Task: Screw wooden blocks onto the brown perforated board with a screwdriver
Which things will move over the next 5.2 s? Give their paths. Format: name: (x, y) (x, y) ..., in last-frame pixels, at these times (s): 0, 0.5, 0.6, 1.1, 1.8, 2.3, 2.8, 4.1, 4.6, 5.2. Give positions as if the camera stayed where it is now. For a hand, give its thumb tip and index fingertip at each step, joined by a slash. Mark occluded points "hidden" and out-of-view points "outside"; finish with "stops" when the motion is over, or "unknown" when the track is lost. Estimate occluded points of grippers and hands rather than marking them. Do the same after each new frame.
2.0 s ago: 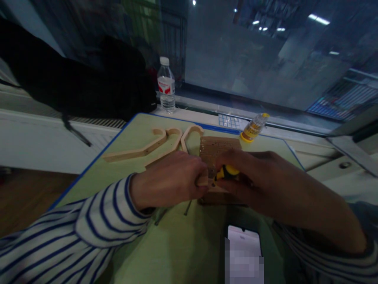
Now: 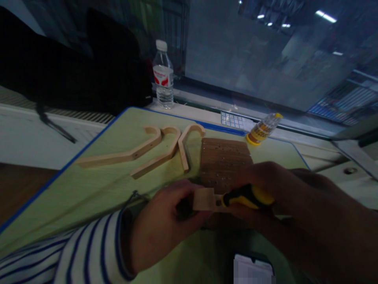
yellow and black screwdriver: (247, 196) (237, 197) (238, 198) (241, 200) (243, 194) (241, 190) (248, 191) (246, 190) (246, 189) (249, 196)
left hand: (210, 214)/(210, 201) (209, 214)/(210, 199) (209, 214)/(209, 201) (209, 212)/(212, 199) (209, 212)/(211, 197) (207, 210)/(209, 191) (237, 200)/(231, 191) (237, 199)/(229, 192) (235, 202)/(230, 196) (236, 199)/(227, 193)
right hand: (238, 210)/(224, 194) (244, 207)/(211, 175) unknown

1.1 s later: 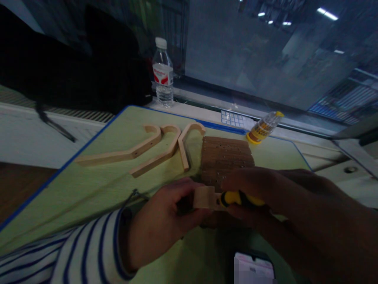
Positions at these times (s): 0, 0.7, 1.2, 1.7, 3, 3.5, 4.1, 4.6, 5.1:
yellow and black screwdriver: (241, 199) (243, 193) (241, 189) (249, 189) (246, 189) (246, 187) (249, 194) (249, 190) (251, 189)
left hand: (208, 211)/(212, 198) (209, 211)/(211, 196) (207, 208)/(209, 190) (237, 198)/(231, 190) (237, 197)/(229, 191) (235, 201)/(231, 195) (236, 198)/(227, 191) (234, 200)/(232, 196) (238, 201)/(229, 195)
right hand: (251, 208)/(214, 177) (247, 204)/(213, 180) (239, 205)/(215, 179) (259, 208)/(225, 176) (251, 208)/(222, 174) (246, 202)/(228, 182) (256, 214)/(224, 176) (245, 208)/(231, 188) (251, 207)/(235, 184)

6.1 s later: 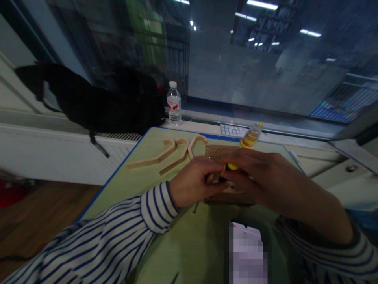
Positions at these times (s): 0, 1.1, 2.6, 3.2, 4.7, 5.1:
right hand: (226, 177)/(215, 164) (224, 179)/(215, 170) (225, 178)/(216, 168) (225, 177)/(219, 167) (227, 176)/(224, 169) (225, 176)/(226, 166)

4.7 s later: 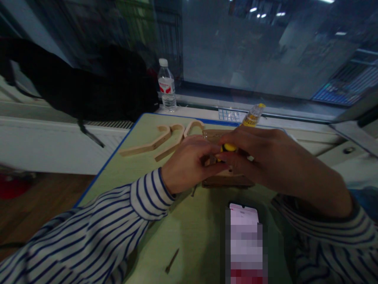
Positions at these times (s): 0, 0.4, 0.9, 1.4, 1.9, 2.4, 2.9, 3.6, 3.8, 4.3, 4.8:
left hand: (228, 164)/(222, 161) (228, 165)/(225, 160) (226, 165)/(218, 164) (225, 165)/(226, 164) (228, 165)/(223, 161) (225, 163)/(220, 166) (224, 166)/(229, 165) (225, 168)/(225, 162) (225, 166)/(223, 164) (223, 168)/(224, 168) (222, 169)/(228, 167)

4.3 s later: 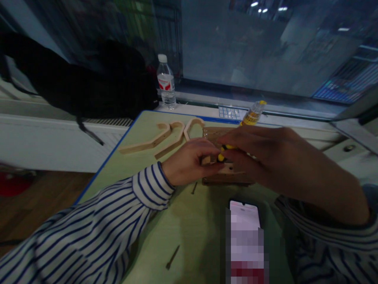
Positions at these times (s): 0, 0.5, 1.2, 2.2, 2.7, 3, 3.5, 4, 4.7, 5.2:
left hand: (224, 166)/(225, 166) (223, 167)/(229, 165) (225, 165)/(220, 165) (211, 175)/(212, 155) (213, 175)/(211, 161) stops
right hand: (229, 158)/(215, 152) (225, 156)/(224, 153) (229, 161)/(214, 151) (229, 157)/(221, 152) (226, 155)/(222, 152) (223, 157)/(215, 148) (229, 157)/(210, 141) (222, 157)/(217, 149) (223, 159)/(211, 148) (218, 164)/(209, 148)

